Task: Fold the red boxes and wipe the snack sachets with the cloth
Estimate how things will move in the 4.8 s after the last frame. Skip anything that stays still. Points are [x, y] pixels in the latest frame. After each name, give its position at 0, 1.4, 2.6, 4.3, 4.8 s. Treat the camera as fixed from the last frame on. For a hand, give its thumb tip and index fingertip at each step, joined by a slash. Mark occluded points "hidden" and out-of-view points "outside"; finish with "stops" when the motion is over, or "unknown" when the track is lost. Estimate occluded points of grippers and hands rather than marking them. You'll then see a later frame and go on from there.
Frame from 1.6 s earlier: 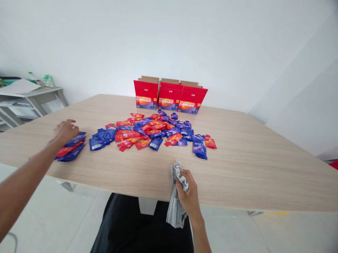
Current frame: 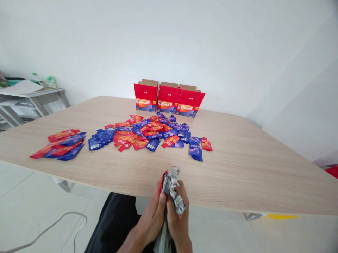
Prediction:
grey striped cloth: [172, 191] [164, 200] [162, 206] [180, 189] [183, 189]
red snack sachet: [163, 182] [155, 183] [142, 181] [77, 128] [80, 133]
left hand: [162, 194]/[164, 177] [153, 190]/[156, 179] [148, 183]/[148, 175] [80, 134]/[75, 132] [109, 131]/[107, 128]
right hand: [171, 194]/[167, 189] [161, 200]/[159, 189] [159, 200]/[154, 195] [182, 173]/[183, 172] [184, 173]/[184, 173]

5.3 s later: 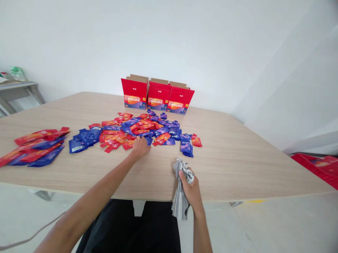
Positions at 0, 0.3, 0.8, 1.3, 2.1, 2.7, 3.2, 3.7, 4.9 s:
grey striped cloth: [181, 186] [181, 186] [160, 196] [150, 203] [149, 205] [150, 207] [159, 212] [162, 200] [149, 204]
blue snack sachet: [148, 141] [147, 143] [159, 163] [143, 164] [139, 172] [136, 178] [134, 190] [146, 190] [137, 193]
left hand: [149, 146]/[144, 140] [144, 148]/[143, 143] [157, 169]/[161, 167] [142, 170]/[151, 166] [134, 178]/[146, 173] [131, 175]/[146, 174] [140, 178]/[135, 167] [148, 195]/[159, 187] [135, 205]/[146, 199]
right hand: [180, 170]/[178, 170] [179, 171]/[178, 171] [162, 184]/[162, 183] [149, 197]/[146, 194] [146, 198]/[143, 198] [149, 202]/[144, 202] [154, 214]/[150, 210] [158, 198]/[155, 197] [144, 206]/[140, 202]

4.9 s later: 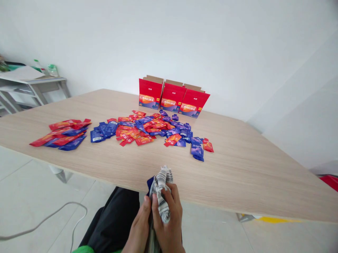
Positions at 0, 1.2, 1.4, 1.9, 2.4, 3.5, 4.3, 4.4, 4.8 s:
grey striped cloth: [161, 197] [174, 198] [174, 197] [174, 197] [173, 196] [173, 195] [161, 199] [162, 200] [156, 200]
blue snack sachet: [151, 185] [100, 130] stops
blue snack sachet: [97, 136] [97, 136] [97, 136] [97, 136] [115, 129] [119, 128] stops
red snack sachet: [123, 132] [123, 132] [123, 132] [123, 132] [123, 132] [127, 136] [149, 185] [153, 183] [150, 178]
left hand: [146, 197]/[155, 193] [78, 120]/[63, 118] [85, 121]/[79, 116] [121, 130]/[113, 127] [122, 131]/[116, 127] [128, 139]/[129, 137] [152, 180]/[161, 182] [151, 186]/[161, 184] [138, 176]/[156, 173]
right hand: [155, 198]/[153, 193] [174, 184]/[173, 185] [174, 184]/[173, 185] [174, 185]/[173, 185] [173, 185]/[172, 182] [172, 185]/[170, 182] [159, 195]/[156, 192] [158, 197]/[157, 193] [151, 204]/[149, 196]

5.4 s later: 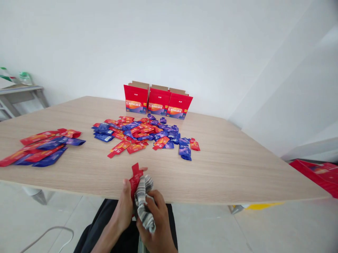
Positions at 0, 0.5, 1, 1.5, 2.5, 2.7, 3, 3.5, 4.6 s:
grey striped cloth: [144, 207] [150, 183] [151, 165] [153, 153] [156, 152] [158, 150] [155, 154] [156, 155] [160, 153]
red snack sachet: [136, 181] [141, 165] [145, 161] [146, 152] [148, 149] [151, 151] [144, 146] [145, 148] [59, 149]
left hand: [127, 178]/[146, 175] [137, 153]/[149, 157] [145, 144]/[154, 149] [146, 137]/[153, 139] [150, 141]/[153, 139] [153, 143]/[156, 142] [144, 139]/[149, 139] [147, 140]/[150, 138] [68, 134]/[49, 134]
right hand: [142, 213]/[139, 204] [145, 173]/[142, 171] [149, 154]/[146, 152] [149, 145]/[148, 144] [151, 148]/[150, 145] [156, 143]/[154, 141] [148, 152]/[146, 151] [150, 150]/[149, 150] [154, 146]/[154, 146]

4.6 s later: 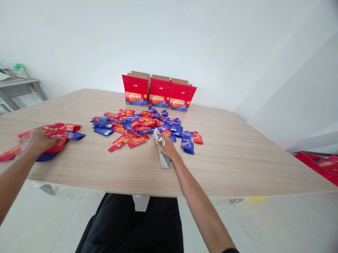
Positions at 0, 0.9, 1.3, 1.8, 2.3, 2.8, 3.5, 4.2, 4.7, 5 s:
grey striped cloth: [162, 148] [161, 149] [158, 149] [158, 149] [162, 146] [161, 149] [159, 146] [160, 146] [158, 147] [156, 152]
red snack sachet: [57, 143] [74, 146] stops
red snack sachet: [120, 142] [125, 141] [141, 137] [149, 143] [156, 139] [152, 139] [152, 142] [152, 145] [150, 145] [146, 144]
left hand: [66, 129]/[46, 128] [131, 143]/[124, 134] [139, 129]/[143, 133] [150, 135]/[151, 128] [151, 142]/[158, 130] [155, 145]/[155, 139] unknown
right hand: [155, 140]/[155, 140] [154, 142]/[153, 142] [151, 142]/[151, 141] [151, 142]/[151, 135] [159, 134]/[158, 133] [156, 136]/[155, 135] [155, 140]/[154, 136] [155, 140]/[154, 137] [153, 141]/[151, 136] [150, 145]/[148, 142]

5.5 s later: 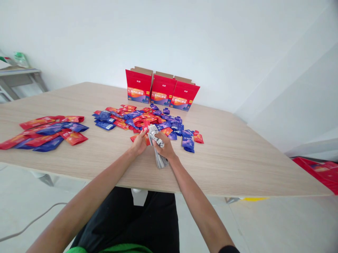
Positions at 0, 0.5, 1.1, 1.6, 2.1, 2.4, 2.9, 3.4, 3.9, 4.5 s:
red snack sachet: [147, 138] [150, 142] [147, 137] [118, 122] [58, 134] stops
red snack sachet: [135, 138] [135, 138] [135, 138] [135, 138] [135, 138] [135, 138] [151, 137] [151, 139] [144, 142] [138, 144]
left hand: [148, 129]/[151, 129] [151, 130]/[157, 131] [148, 128]/[152, 129] [124, 122]/[120, 117] [81, 126]/[74, 129] [128, 138]/[129, 134] [150, 144]/[145, 139] [148, 137]/[152, 140] [146, 136]/[149, 139] [145, 135]/[148, 140]
right hand: [152, 141]/[151, 139] [153, 138]/[152, 136] [151, 142]/[150, 140] [155, 138]/[154, 136] [154, 140]/[153, 138] [156, 138]/[155, 136] [157, 137]/[156, 134] [154, 139]/[152, 135] [151, 141]/[148, 137] [148, 146]/[145, 141]

